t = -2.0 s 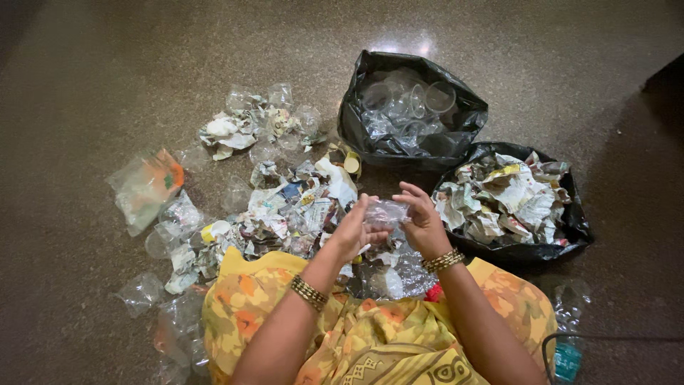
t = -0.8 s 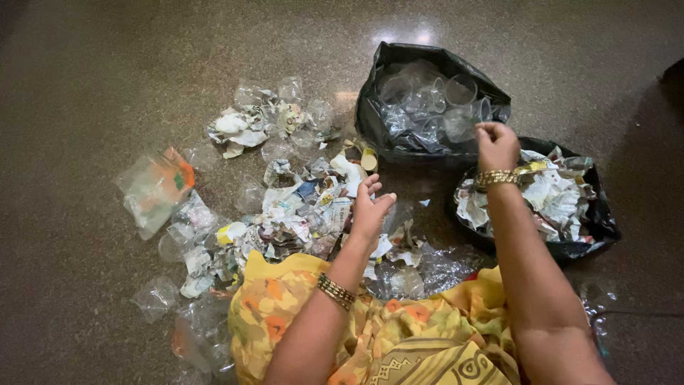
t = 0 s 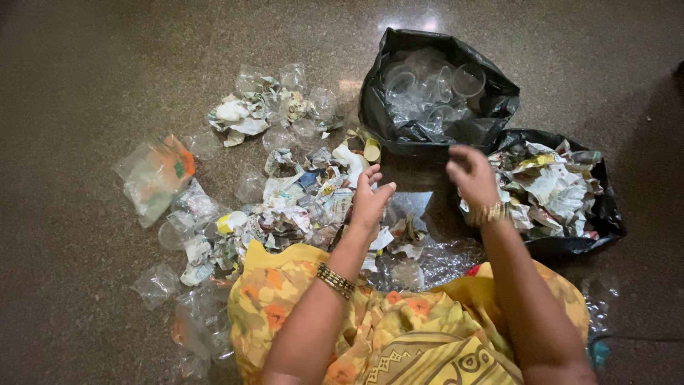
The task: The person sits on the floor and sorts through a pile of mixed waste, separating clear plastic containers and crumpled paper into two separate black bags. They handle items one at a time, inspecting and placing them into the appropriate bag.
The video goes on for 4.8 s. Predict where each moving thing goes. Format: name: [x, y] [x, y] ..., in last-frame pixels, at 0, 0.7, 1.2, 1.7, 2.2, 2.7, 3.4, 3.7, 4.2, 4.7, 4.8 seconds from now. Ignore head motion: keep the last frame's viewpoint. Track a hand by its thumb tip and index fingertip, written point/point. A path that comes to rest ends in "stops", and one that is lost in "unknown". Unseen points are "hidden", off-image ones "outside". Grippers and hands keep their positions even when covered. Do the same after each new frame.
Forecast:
crumpled newspaper piece with yellow print: [406, 235] [397, 228] [423, 204] [412, 191] [433, 195] [400, 195] [425, 200] [415, 200] [406, 198] [409, 199] [414, 200]
left hand: [393, 186]/[377, 166] [391, 191]/[379, 175] [411, 192]/[422, 187] [398, 199]/[402, 186] [420, 201]/[416, 183] [399, 195]/[402, 182] [424, 206]/[420, 186] [413, 197]/[404, 179] [403, 196]/[403, 180] [416, 201]/[403, 176] [423, 205]/[409, 181]
right hand: [450, 167]/[452, 150] [394, 226]/[396, 216] [430, 193]/[430, 186] [415, 217]/[426, 176] [433, 194]/[434, 187] [400, 220]/[413, 183] [430, 199]/[426, 189] [425, 198]/[419, 192] [407, 214]/[415, 180] [413, 209]/[413, 189] [420, 204]/[418, 191]

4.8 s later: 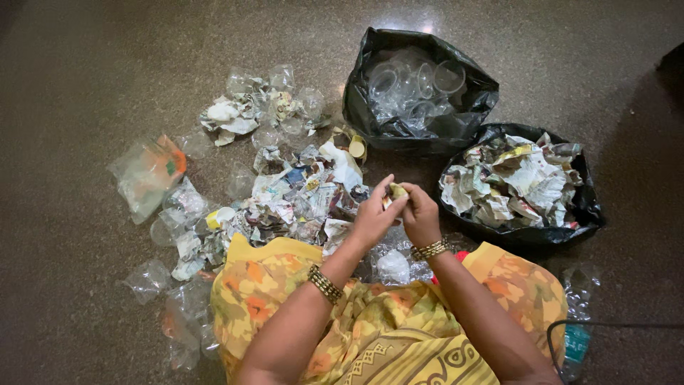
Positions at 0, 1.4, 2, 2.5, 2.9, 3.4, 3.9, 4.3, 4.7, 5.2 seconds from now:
crumpled newspaper piece with yellow print: [395, 195] [382, 204] [411, 187] [387, 196] [396, 199] [384, 197] [532, 175] hidden hidden hidden
left hand: [402, 199]/[390, 177] [378, 184]/[386, 183] [390, 191]/[394, 180] [385, 196]/[381, 180] [396, 199]/[392, 184] [385, 198]/[386, 194] [323, 177]/[313, 165] [317, 186]/[309, 176] [327, 210]/[316, 196] [331, 206]/[325, 200]
right hand: [402, 199]/[400, 186] [397, 203]/[401, 173] [415, 187]/[408, 183] [386, 218]/[394, 178] [400, 200]/[398, 190] [394, 204]/[388, 184] [530, 185]/[530, 170] [513, 187]/[530, 164] [486, 184]/[494, 167] [456, 188]/[465, 169]

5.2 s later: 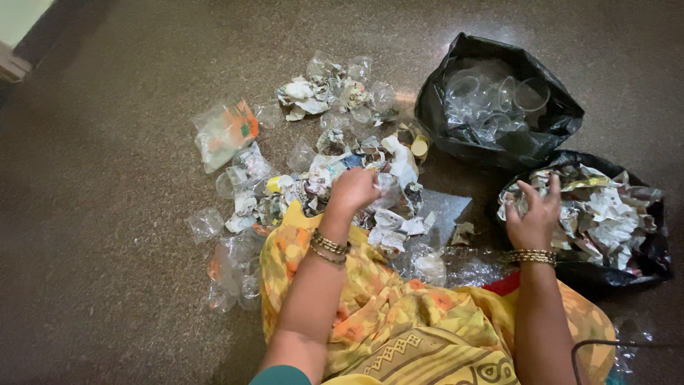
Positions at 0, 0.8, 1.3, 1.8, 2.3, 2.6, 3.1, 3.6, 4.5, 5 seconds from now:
clear plastic cup: [385, 190] [443, 208] [456, 196] [451, 195] [445, 196] [447, 201] [439, 206] [432, 192] [446, 204] [444, 201]
left hand: [377, 194]/[372, 188] [438, 203]/[443, 183] [444, 203]/[441, 186] [436, 194]/[435, 181] [429, 194]/[432, 179] [430, 192]/[433, 189] [425, 184]/[428, 194] [428, 198]/[422, 175] [438, 202]/[433, 196] [427, 188]/[431, 182]
right hand: [505, 203]/[519, 185] [438, 223]/[451, 181] [453, 207]/[470, 180] [458, 203]/[467, 186] [460, 206]/[463, 184] [462, 201]/[464, 186] [452, 209]/[459, 205] [449, 210]/[464, 179] [460, 204]/[463, 195] [461, 213]/[452, 207]

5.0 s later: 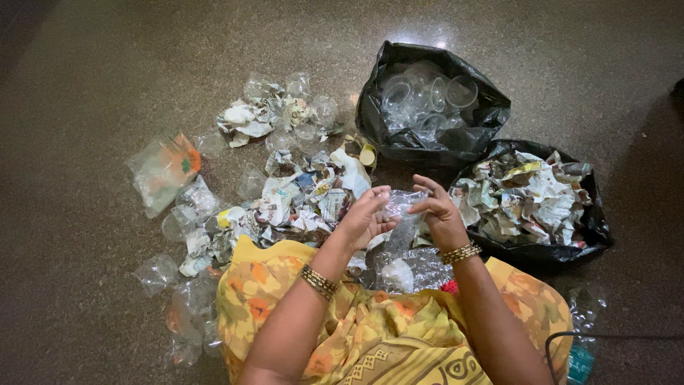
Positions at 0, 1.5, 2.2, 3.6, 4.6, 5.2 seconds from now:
clear plastic cup: [403, 206] [397, 215] [386, 208] [419, 65] [442, 70] [442, 70]
crumpled white newspaper piece: hidden hidden hidden hidden [375, 243] [382, 220]
small brownish paper scrap: [422, 238] [422, 238] [422, 238] [422, 238] [429, 234] [430, 227]
left hand: [384, 196]/[389, 189] [378, 190]/[390, 201] [382, 207]/[378, 184] [392, 197]/[382, 177] [376, 239]/[367, 214] [375, 210]/[378, 209]
right hand: [421, 216]/[411, 212] [413, 214]/[412, 208] [405, 214]/[403, 191] [435, 67]/[423, 59] [438, 276]/[428, 234] [422, 260]/[430, 224]

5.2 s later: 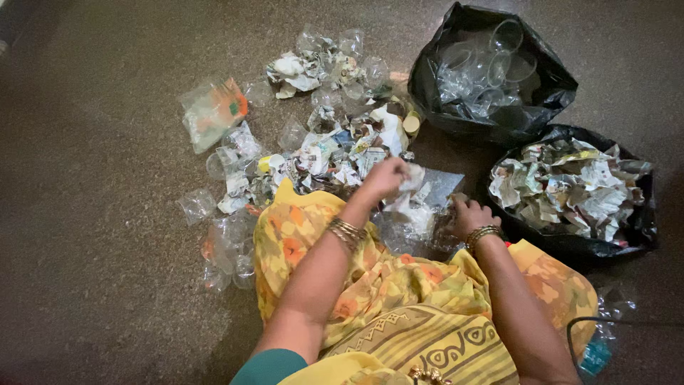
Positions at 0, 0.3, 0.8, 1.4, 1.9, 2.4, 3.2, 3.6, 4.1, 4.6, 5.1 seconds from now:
crumpled white newspaper piece: [410, 187] [431, 174] [423, 154] [436, 173] [441, 177] [423, 168] [424, 177] [450, 179] [436, 166] [438, 175] [446, 171]
left hand: [405, 176]/[408, 176] [407, 162]/[410, 157] [396, 152]/[393, 144] [430, 165]/[429, 159] [435, 177]/[439, 162] [417, 162]/[418, 144] [413, 155]/[416, 152] [438, 167]/[435, 162] [438, 176]/[438, 159] [428, 170]/[434, 166] [440, 178]/[440, 174]
right hand: [442, 233]/[456, 201] [451, 184]/[454, 157] [472, 174]/[493, 155] [433, 188]/[440, 178] [459, 188]/[453, 173] [423, 199]/[437, 158] [427, 202]/[447, 150] [448, 180]/[449, 170] [422, 199]/[452, 151] [422, 195]/[452, 151] [446, 178]/[456, 157]

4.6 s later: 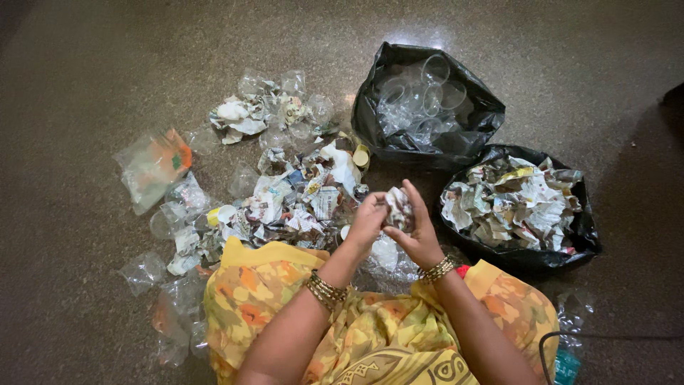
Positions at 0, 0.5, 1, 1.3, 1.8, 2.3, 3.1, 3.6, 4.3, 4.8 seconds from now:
crumpled white newspaper piece: [398, 209] [405, 203] [388, 205] [381, 200] [388, 205] [390, 214] [388, 210] [404, 212] [387, 208] [398, 209]
left hand: [388, 202]/[394, 197] [400, 210]/[400, 205] [373, 195]/[384, 197] [377, 191]/[379, 200] [371, 191]/[378, 197] [392, 200]/[389, 201] [386, 203]/[382, 207] [402, 212]/[394, 201] [392, 207]/[386, 193] [403, 214]/[391, 193]
right hand: [385, 231]/[407, 186] [406, 210]/[413, 189] [396, 216]/[393, 192] [405, 213]/[409, 192] [409, 212]/[408, 208] [382, 233]/[393, 196] [382, 234]/[403, 189] [403, 213]/[404, 203] [384, 234]/[394, 192] [407, 214]/[407, 204]

